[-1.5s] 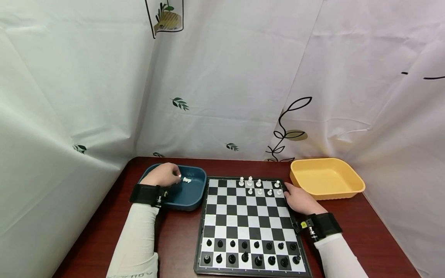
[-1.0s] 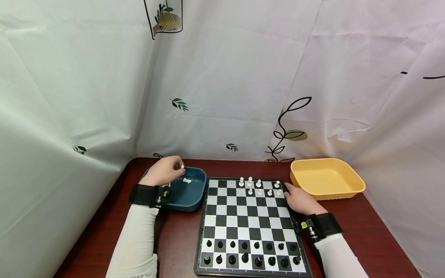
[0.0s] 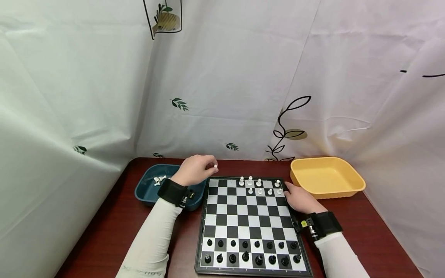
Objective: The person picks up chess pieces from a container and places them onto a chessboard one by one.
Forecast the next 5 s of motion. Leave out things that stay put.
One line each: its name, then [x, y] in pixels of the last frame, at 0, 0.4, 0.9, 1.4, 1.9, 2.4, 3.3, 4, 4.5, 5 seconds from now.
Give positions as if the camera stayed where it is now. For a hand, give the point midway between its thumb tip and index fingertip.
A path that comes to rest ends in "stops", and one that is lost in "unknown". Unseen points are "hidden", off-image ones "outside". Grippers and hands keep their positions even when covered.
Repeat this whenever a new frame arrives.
white chess bishop: [216, 167] [223, 171] [231, 173] [232, 180] stops
left hand: [218, 170] [226, 173] [233, 176] [235, 180] [234, 182] [235, 178] [205, 167] [188, 174] [188, 178] [183, 181]

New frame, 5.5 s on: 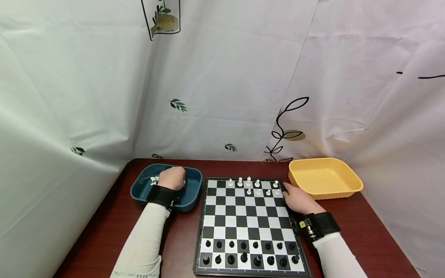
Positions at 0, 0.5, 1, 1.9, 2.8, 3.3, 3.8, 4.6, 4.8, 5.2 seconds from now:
white chess knight: [184, 181] hidden hidden [200, 166] [227, 167] [241, 167] [251, 170] [261, 177] [263, 178] [266, 179]
left hand: [179, 181] [179, 183] [180, 181] [201, 167] [229, 167] [244, 168] [255, 170] [263, 178] [265, 179] [268, 180]

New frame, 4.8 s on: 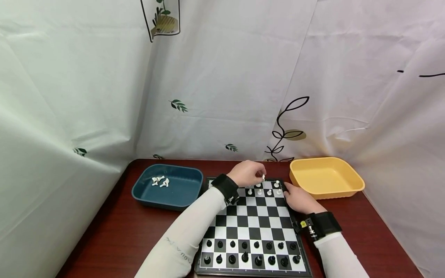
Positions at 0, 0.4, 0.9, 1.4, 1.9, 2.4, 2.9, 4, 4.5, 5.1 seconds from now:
left hand: [266, 178] [269, 180] [272, 183] [271, 183] [272, 182] [271, 174] [257, 171] [188, 161] [177, 168] [165, 175]

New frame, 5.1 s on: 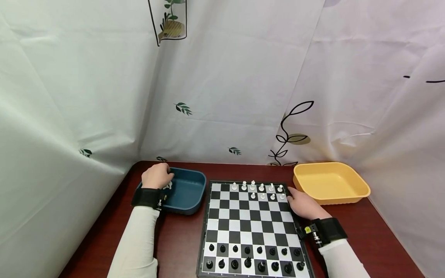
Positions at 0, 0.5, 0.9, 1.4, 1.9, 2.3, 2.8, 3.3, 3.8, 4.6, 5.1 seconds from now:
white chess pawn: hidden hidden hidden hidden hidden hidden hidden hidden [172, 164] [184, 163] [194, 164]
left hand: [169, 177] [166, 181] [162, 184] [162, 185] [162, 184] [162, 184] [159, 179] [163, 170] [173, 165] [185, 165] [195, 165]

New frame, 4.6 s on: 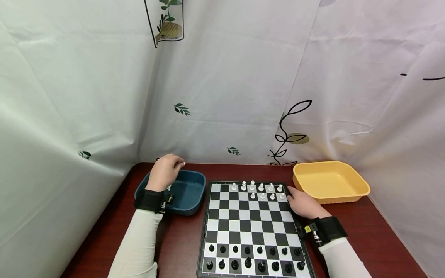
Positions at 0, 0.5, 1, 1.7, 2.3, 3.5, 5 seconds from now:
white chess pawn: [184, 164] [193, 164] [206, 170] [225, 176] hidden [244, 195] [243, 195]
left hand: [184, 166] [194, 166] [207, 171] [226, 178] [240, 187] [247, 197] [242, 190]

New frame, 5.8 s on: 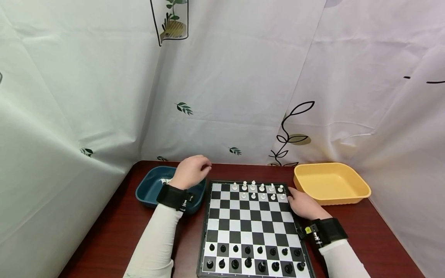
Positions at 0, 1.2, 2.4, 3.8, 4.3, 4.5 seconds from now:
left hand: [211, 168] [165, 179] [168, 184] [161, 181] [160, 174] [168, 168]

